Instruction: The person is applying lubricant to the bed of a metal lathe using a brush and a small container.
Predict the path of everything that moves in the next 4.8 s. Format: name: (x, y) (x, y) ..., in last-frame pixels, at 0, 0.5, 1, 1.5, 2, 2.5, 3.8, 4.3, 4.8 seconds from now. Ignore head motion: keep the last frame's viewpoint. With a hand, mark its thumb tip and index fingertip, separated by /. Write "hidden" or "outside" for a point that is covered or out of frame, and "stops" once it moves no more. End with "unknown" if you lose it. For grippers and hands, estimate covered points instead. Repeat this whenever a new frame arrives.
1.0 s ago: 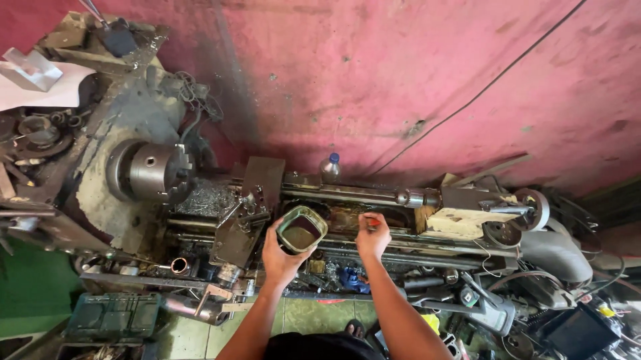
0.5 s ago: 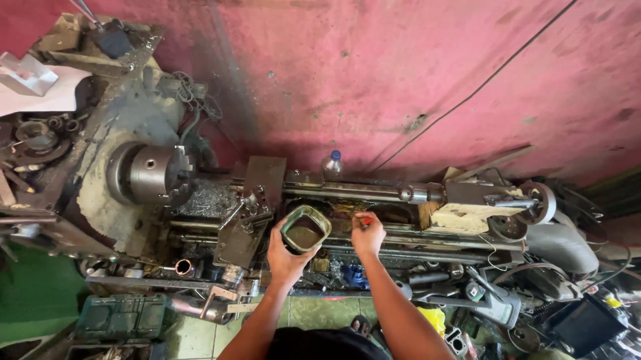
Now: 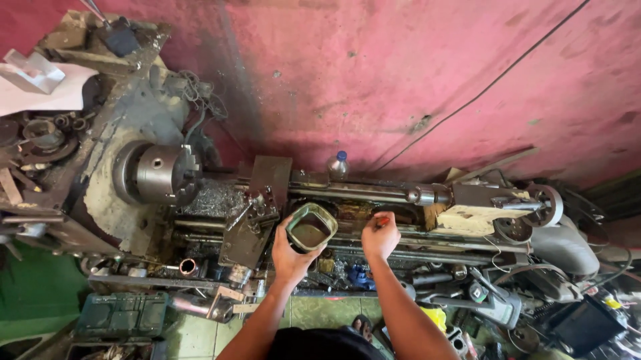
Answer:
paintbrush with orange-red handle: (380, 222) (388, 221) (376, 219) (373, 220) (390, 226) (384, 223) (425, 239) (410, 236) (364, 235)
right hand: (376, 219)/(373, 219) (380, 216)/(382, 216) (368, 215)/(371, 215) (365, 218)/(367, 217) (383, 226)/(382, 225) (374, 220)/(373, 219) (424, 236)/(424, 234) (408, 233)/(406, 232) (358, 231)/(356, 233)

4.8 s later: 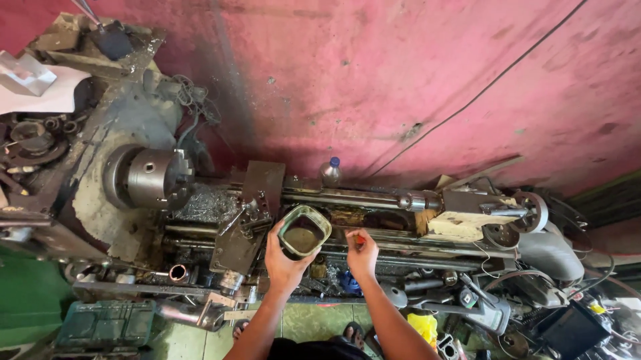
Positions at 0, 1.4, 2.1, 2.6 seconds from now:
small square green oil container: (303, 232) (316, 241) (309, 238) (306, 236)
paintbrush with orange-red handle: (357, 240) (341, 237) (366, 226) (383, 232)
left hand: (318, 250)/(284, 221) (323, 266)/(302, 227) (318, 261)/(291, 227) (318, 259)/(289, 225)
right hand: (351, 236)/(348, 239) (337, 238)/(336, 241) (372, 222)/(376, 226) (378, 231)/(377, 231)

